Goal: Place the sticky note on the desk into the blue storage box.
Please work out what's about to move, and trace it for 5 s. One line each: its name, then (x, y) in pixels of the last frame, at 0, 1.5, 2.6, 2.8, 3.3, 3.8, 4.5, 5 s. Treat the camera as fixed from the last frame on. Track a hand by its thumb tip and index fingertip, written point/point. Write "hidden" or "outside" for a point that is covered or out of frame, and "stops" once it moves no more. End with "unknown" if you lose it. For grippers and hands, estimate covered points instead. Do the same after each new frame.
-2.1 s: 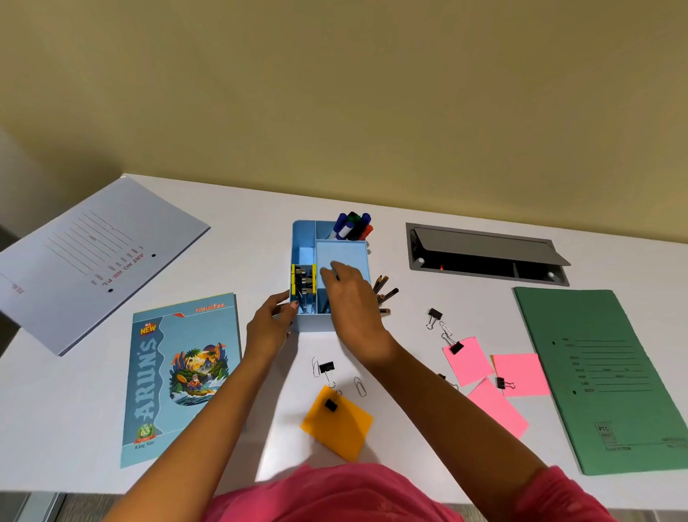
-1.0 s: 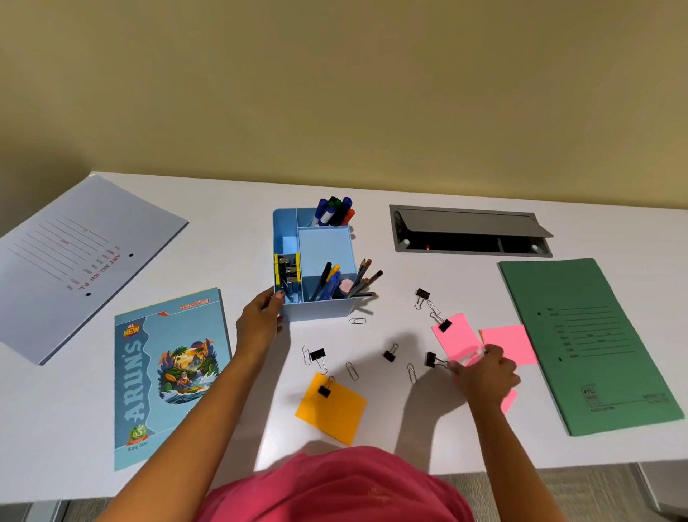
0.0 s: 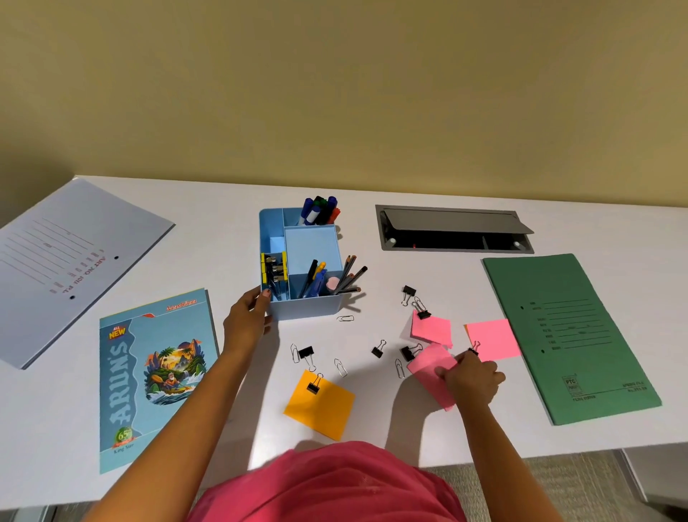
pink sticky note pad: (436, 375) (264, 196) (285, 227) stops
orange sticky note pad: (319, 405) (319, 405) (316, 404) (317, 403) (337, 359) (293, 260) (278, 219) (280, 227)
pink sticky note pad: (432, 329) (432, 329) (432, 329) (432, 329) (432, 329) (432, 329) (406, 316) (407, 304)
left hand: (265, 290)/(260, 287) (258, 199)/(258, 193) (235, 326)/(240, 316) (235, 359)/(242, 349) (275, 363)/(287, 359) (274, 252)/(263, 252) (267, 227)/(264, 230) (257, 220)/(268, 219)
right hand: (436, 367)/(460, 365) (351, 279)/(345, 269) (322, 408)/(339, 369) (324, 412)/(343, 369) (349, 356)/(355, 363) (373, 310)/(368, 296) (383, 346)/(414, 329) (420, 299)/(419, 293)

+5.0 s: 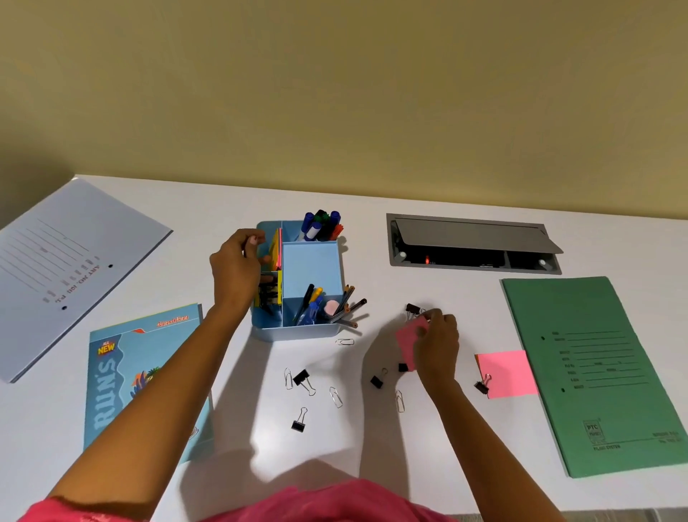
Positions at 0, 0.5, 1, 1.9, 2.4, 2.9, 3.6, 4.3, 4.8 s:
pink sticky note pad: (411, 340) (376, 295) (266, 245) stops
pink and orange sticky note pad: (506, 373) (506, 373) (506, 373) (506, 373) (478, 358) (444, 367) (317, 236) (257, 226) (261, 238)
left hand: (250, 238)/(263, 237) (345, 265)/(344, 248) (253, 227)/(255, 215) (275, 228)/(264, 223) (273, 240)/(276, 230) (278, 267)/(280, 253) (315, 245)/(319, 293) (256, 225)/(248, 242) (259, 241)/(269, 252)
right hand: (427, 328)/(427, 320) (391, 275)/(396, 272) (396, 296)/(400, 288) (473, 349)/(479, 330) (455, 376)/(458, 357) (442, 371)/(477, 363) (335, 268)/(325, 261) (334, 304)/(336, 287) (345, 305)/(342, 289)

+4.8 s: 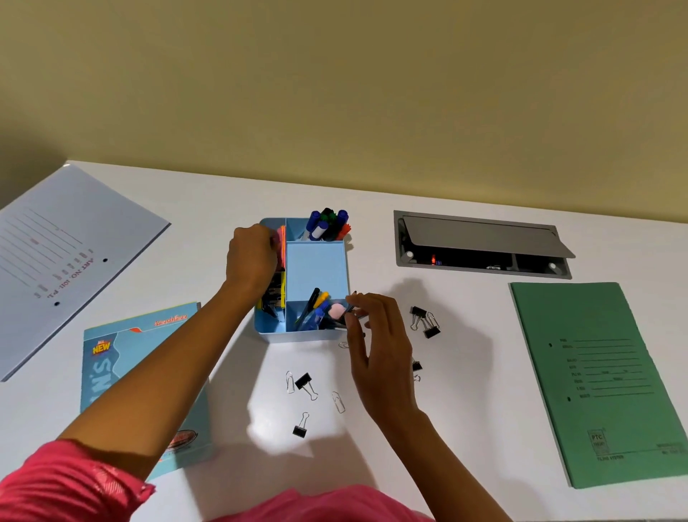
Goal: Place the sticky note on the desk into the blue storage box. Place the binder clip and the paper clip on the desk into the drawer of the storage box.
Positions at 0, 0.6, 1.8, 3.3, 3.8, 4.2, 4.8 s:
blue storage box: (304, 278) (304, 279) (289, 267) stops
clear plastic upper drawer: hidden hidden (302, 300) (305, 324) (305, 326) (306, 325) (296, 326)
black binder clip: (381, 386) (381, 386) (381, 386) (381, 386) (374, 382) (367, 381) (333, 354)
left hand: (262, 239)/(272, 250) (263, 321)/(254, 312) (220, 245)/(244, 234) (279, 341)/(288, 345) (278, 339)/(289, 346) (280, 342)/(291, 348) (279, 343)/(287, 343)
right hand: (354, 316)/(350, 298) (358, 335)/(345, 321) (297, 349)/(286, 336) (334, 369)/(326, 353) (383, 405)/(375, 398) (379, 399)/(368, 394) (303, 331)/(290, 329)

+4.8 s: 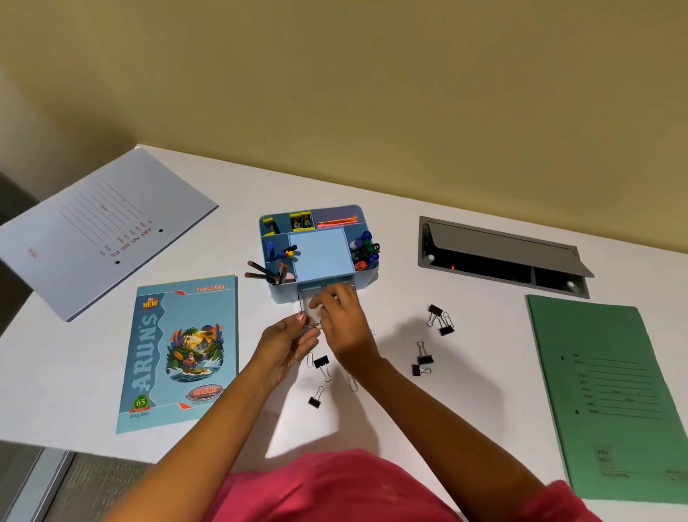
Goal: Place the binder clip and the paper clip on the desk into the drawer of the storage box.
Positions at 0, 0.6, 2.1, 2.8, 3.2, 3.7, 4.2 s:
black binder clip: (351, 338) (321, 307) stops
black binder clip: (321, 362) (321, 362) (321, 361) (336, 372) (333, 320) (329, 314) (329, 314)
right hand: (329, 307)/(317, 304) (414, 344)/(430, 335) (317, 380)/(329, 363) (350, 376)/(353, 369) (347, 323)/(345, 324) (381, 313)/(381, 305) (438, 346)/(436, 336)

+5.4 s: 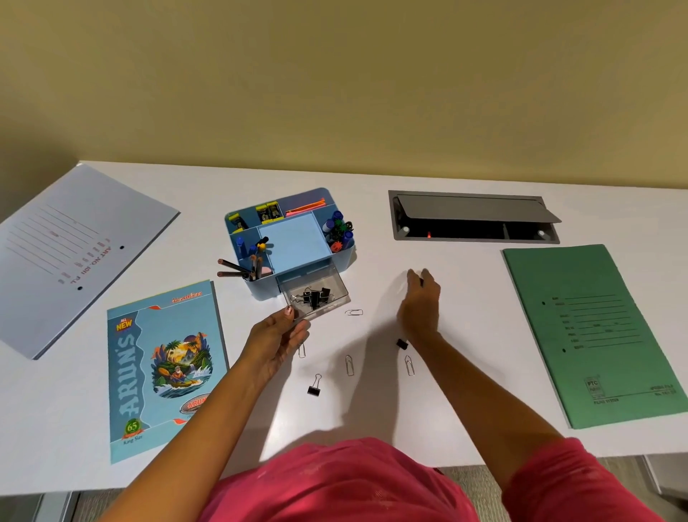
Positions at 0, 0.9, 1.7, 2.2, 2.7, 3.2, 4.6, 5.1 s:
black binder clip: (417, 281) (417, 281) (306, 332) (339, 336) (320, 289) (309, 290) hidden hidden
black binder clip: (313, 391) (313, 391) (313, 391) (313, 391) (313, 391) (313, 391) (313, 390) (315, 361)
right hand: (400, 280)/(410, 264) (357, 283)/(348, 277) (311, 329)/(306, 327) (346, 327)/(346, 340) (327, 289)/(325, 279) (401, 330)/(401, 327) (317, 391)/(309, 378) (326, 380)/(318, 374)

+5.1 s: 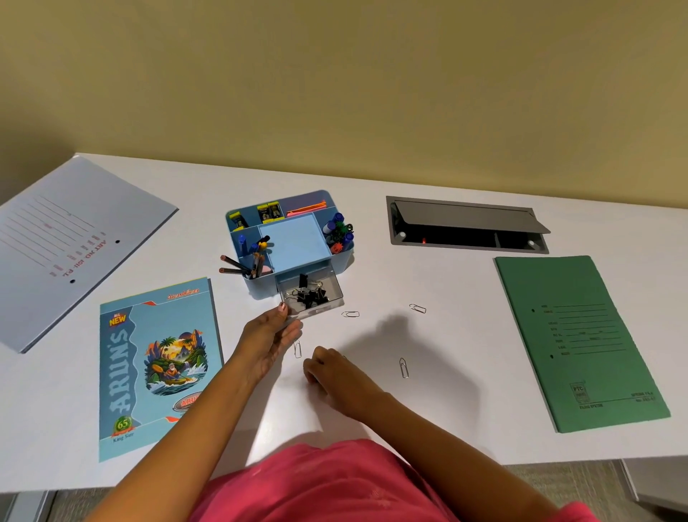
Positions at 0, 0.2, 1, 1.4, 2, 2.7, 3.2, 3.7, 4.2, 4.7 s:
clear plastic upper drawer: (312, 294) (311, 293) (310, 295) (309, 293) (304, 270) stops
clear plastic lower drawer: hidden hidden hidden hidden (312, 276) (306, 286) (310, 297) stops
black binder clip: (312, 361) (313, 349) (319, 301) (316, 297) hidden hidden hidden hidden hidden hidden
metal paper clip: (346, 367) (346, 367) (346, 367) (346, 367) (346, 367) (346, 367) (346, 367) (354, 368) (342, 362) (322, 293)
left hand: (287, 308)/(295, 312) (287, 309)/(296, 312) (286, 307)/(296, 312) (283, 298)/(303, 316) (289, 285)/(302, 277) (274, 307)/(281, 311) (275, 323)/(286, 322) (300, 344)/(287, 342) (292, 345)/(293, 357) (289, 347)/(288, 346)
right hand: (322, 380)/(314, 375) (329, 385)/(315, 373) (326, 304)/(319, 293) (347, 302)/(331, 285) (350, 333)/(332, 306) (322, 312)/(311, 282) (347, 358)/(358, 342) (367, 369)/(358, 359) (356, 357)/(354, 352) (327, 300)/(331, 283)

